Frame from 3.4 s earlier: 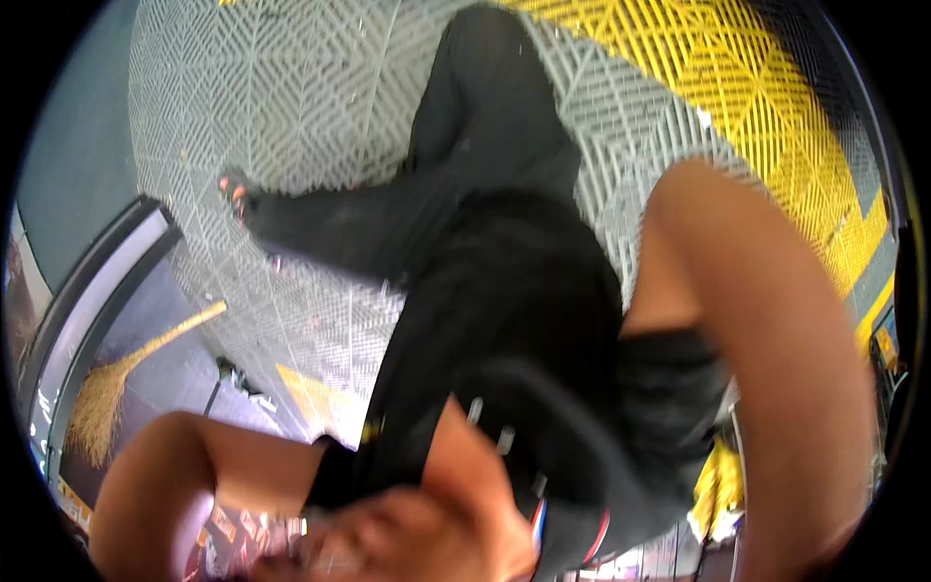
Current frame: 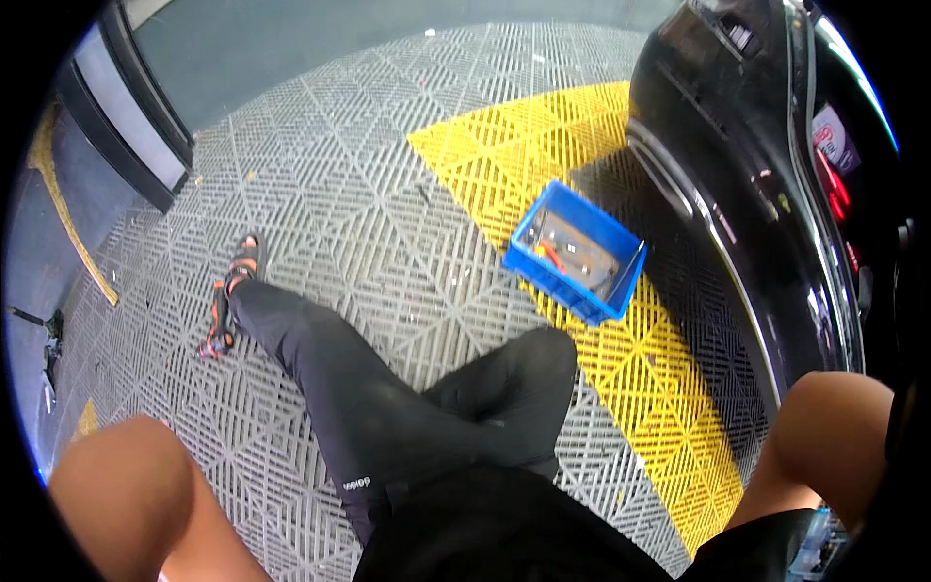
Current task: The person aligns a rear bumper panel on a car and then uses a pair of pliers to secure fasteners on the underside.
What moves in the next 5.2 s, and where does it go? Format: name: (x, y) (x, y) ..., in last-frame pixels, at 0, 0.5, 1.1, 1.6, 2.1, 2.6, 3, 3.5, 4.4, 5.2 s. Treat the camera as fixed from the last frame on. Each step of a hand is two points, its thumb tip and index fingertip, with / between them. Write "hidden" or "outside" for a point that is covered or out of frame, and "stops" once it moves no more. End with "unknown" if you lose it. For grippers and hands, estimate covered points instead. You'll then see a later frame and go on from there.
blue plastic tool bin: (575, 255) (575, 255) (575, 255) (575, 255) (561, 249) (525, 162) (525, 162) (525, 162) (525, 162) (528, 186)

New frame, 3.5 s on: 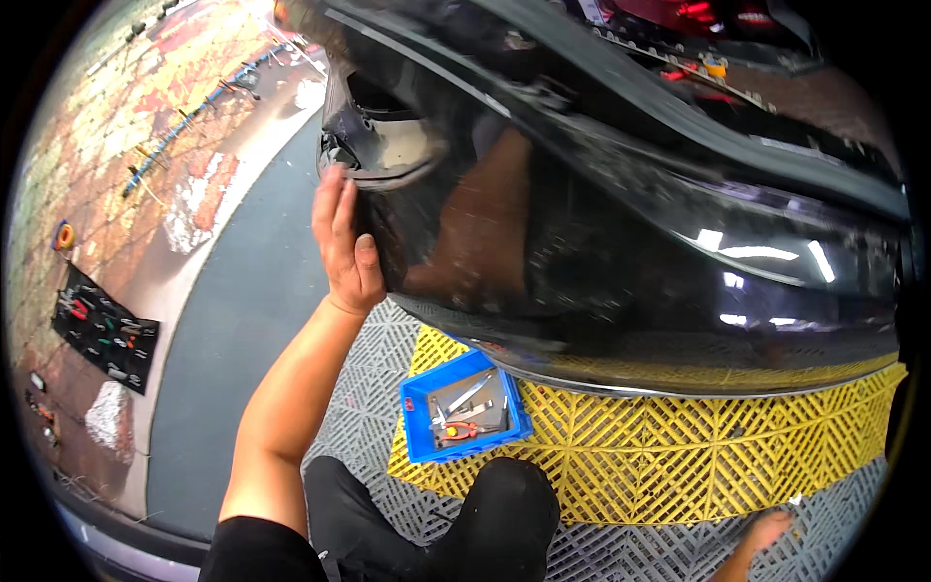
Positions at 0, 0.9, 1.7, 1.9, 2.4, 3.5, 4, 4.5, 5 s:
blue plastic tool bin: (464, 409) (464, 409) (504, 400) (492, 337) (481, 276) stops
black rear bumper panel: (560, 269) (560, 269) (560, 269) (560, 269) (551, 272) (547, 271) (565, 279) (559, 296) (540, 297)
left hand: (372, 230)/(346, 176) (407, 348)/(390, 340) (454, 404)/(465, 411) (440, 362)/(457, 367) (317, 175)/(310, 143) (335, 169)/(354, 145) (350, 176)/(360, 159) (349, 170)/(356, 159) (349, 189)/(346, 167)
right hand: (785, 510)/(792, 515) (369, 121)/(342, 41) (344, 169)/(328, 136) (341, 171)/(326, 140) (327, 168)/(309, 147) (448, 355)/(444, 319) (389, 347)/(379, 341) (333, 124)/(329, 103) (341, 128)/(353, 124)

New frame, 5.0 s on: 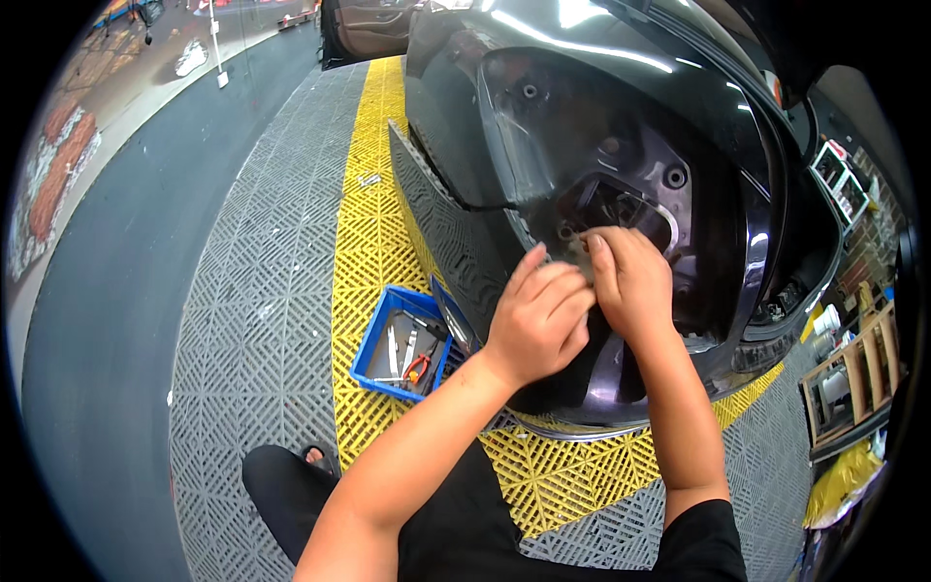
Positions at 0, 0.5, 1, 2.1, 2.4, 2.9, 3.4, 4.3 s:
black rear bumper panel: (524, 371) (496, 291) (490, 267) (442, 261) (442, 254) (457, 239) (463, 240) (457, 268)
left hand: (580, 315)/(590, 292) (455, 307)/(439, 268) (471, 325)/(451, 273) (378, 212)/(375, 205) (389, 164)/(389, 169) (412, 161)/(418, 165) (414, 155)/(418, 159) (407, 163)/(415, 163)
right hand: (595, 243)/(593, 240) (548, 279)/(571, 251) (570, 286)/(614, 298) (522, 269)/(571, 293) (533, 273)/(580, 297) (648, 384)/(679, 386) (653, 410)/(688, 420) (547, 258)/(567, 267)

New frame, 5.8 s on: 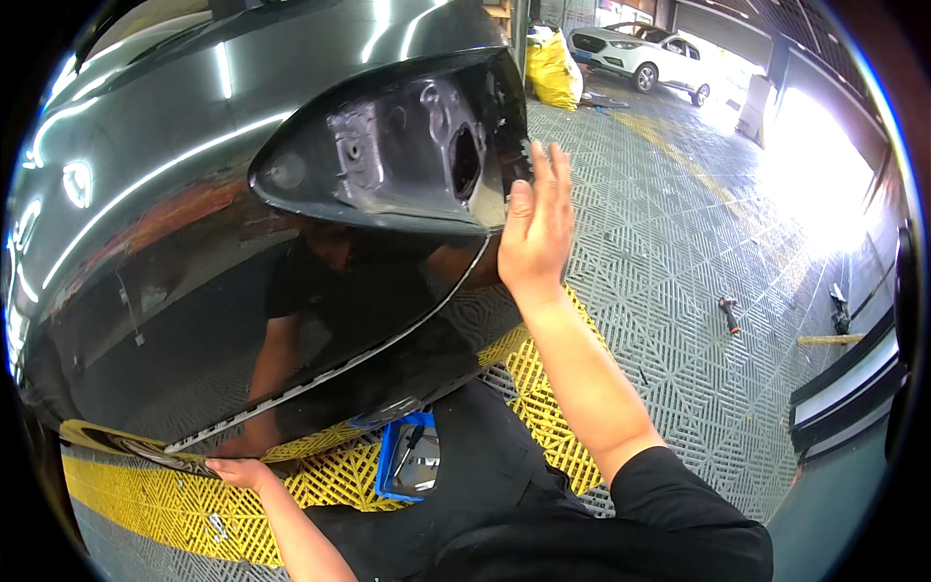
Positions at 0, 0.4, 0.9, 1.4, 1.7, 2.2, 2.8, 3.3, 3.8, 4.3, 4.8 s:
black rear bumper panel: (400, 375) (400, 369) (372, 382) (370, 378) (368, 372) (369, 370) (345, 381) (360, 365) (317, 395) (296, 411) (267, 438)
left hand: (207, 460)/(209, 450) (198, 464)/(180, 463) (214, 385)/(160, 361) (208, 387)/(158, 357) (215, 378)/(167, 350) (216, 384)/(168, 352) (214, 379)/(169, 348) (213, 382)/(167, 351) (218, 373)/(171, 344) (201, 396)/(147, 374) (156, 436)/(119, 428)
right hand: (522, 185)/(541, 148) (518, 184)/(524, 155) (566, 184)/(581, 136) (424, 445)/(441, 417) (368, 436)/(401, 412) (399, 272)/(401, 250) (344, 460)/(370, 432) (515, 230)/(517, 169) (431, 214)/(439, 125) (419, 212)/(417, 139) (418, 210)/(409, 145)

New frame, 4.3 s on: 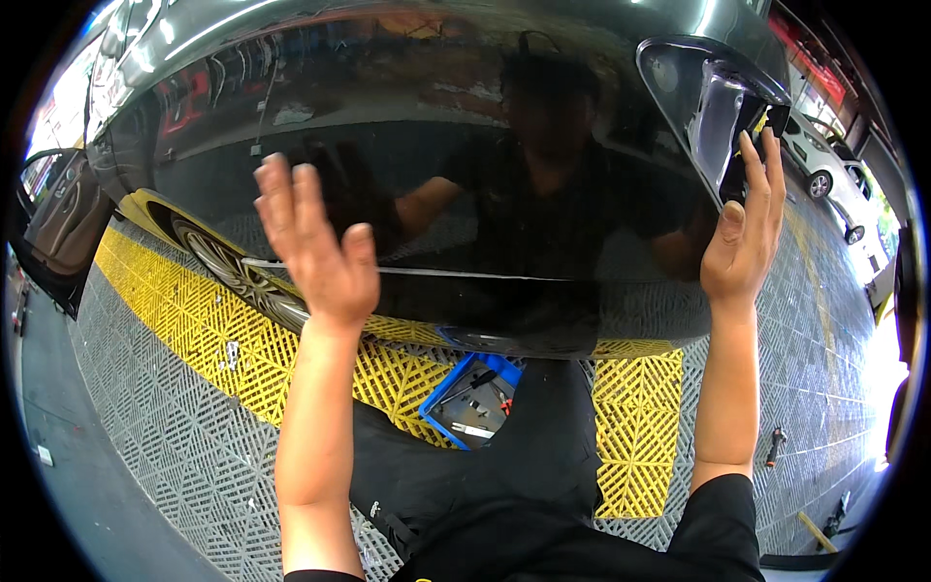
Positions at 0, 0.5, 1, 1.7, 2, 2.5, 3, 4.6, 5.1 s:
black rear bumper panel: (509, 313) (439, 324) (440, 322) (481, 307) (428, 325) (502, 315) (491, 318) (494, 314) (528, 294)
left hand: (356, 228)/(292, 166) (246, 246)/(198, 216) (343, 223)/(285, 173) (178, 286)/(138, 276) (285, 240)/(233, 197) (361, 242)/(283, 190) (485, 255)/(435, 174) (372, 323)/(355, 312) (436, 390)/(431, 380)
right hand: (737, 200)/(748, 137) (736, 199)/(733, 134) (739, 196)/(730, 139) (738, 199)/(728, 140) (732, 197)/(719, 141) (732, 186)/(718, 132) (740, 189)/(724, 134) (742, 186)/(723, 151) (756, 196)/(736, 155)

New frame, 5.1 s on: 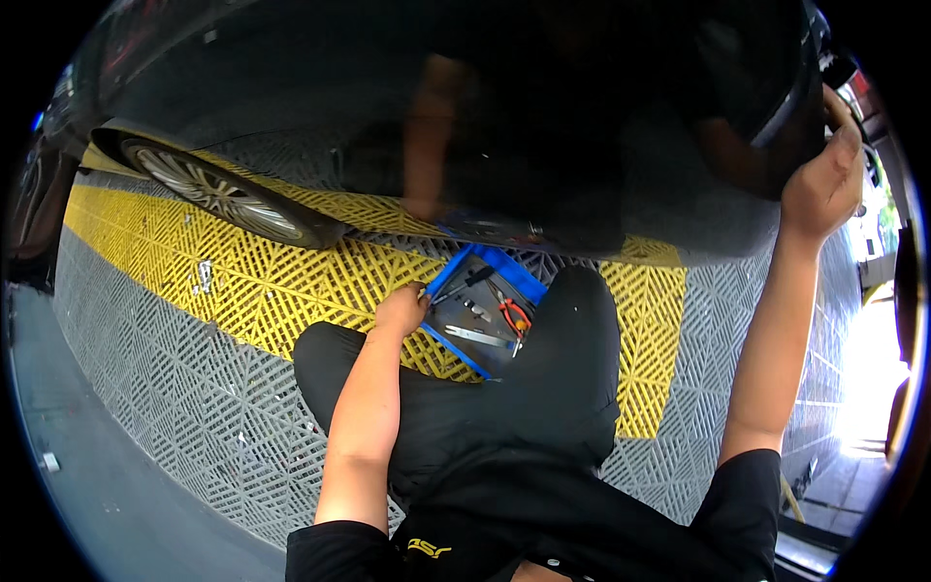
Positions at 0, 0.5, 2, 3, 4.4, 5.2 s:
black rear bumper panel: (553, 182) hidden (493, 194) (480, 185) (497, 175) (497, 175)
black-handled screwdriver: (468, 281) (468, 281) (468, 281) (462, 289) (442, 318) (449, 299)
left hand: (426, 294)/(419, 283) (424, 276)/(420, 264) (347, 243)/(344, 206) (354, 243)/(323, 206) (461, 330)/(454, 321) (454, 289)/(456, 276)

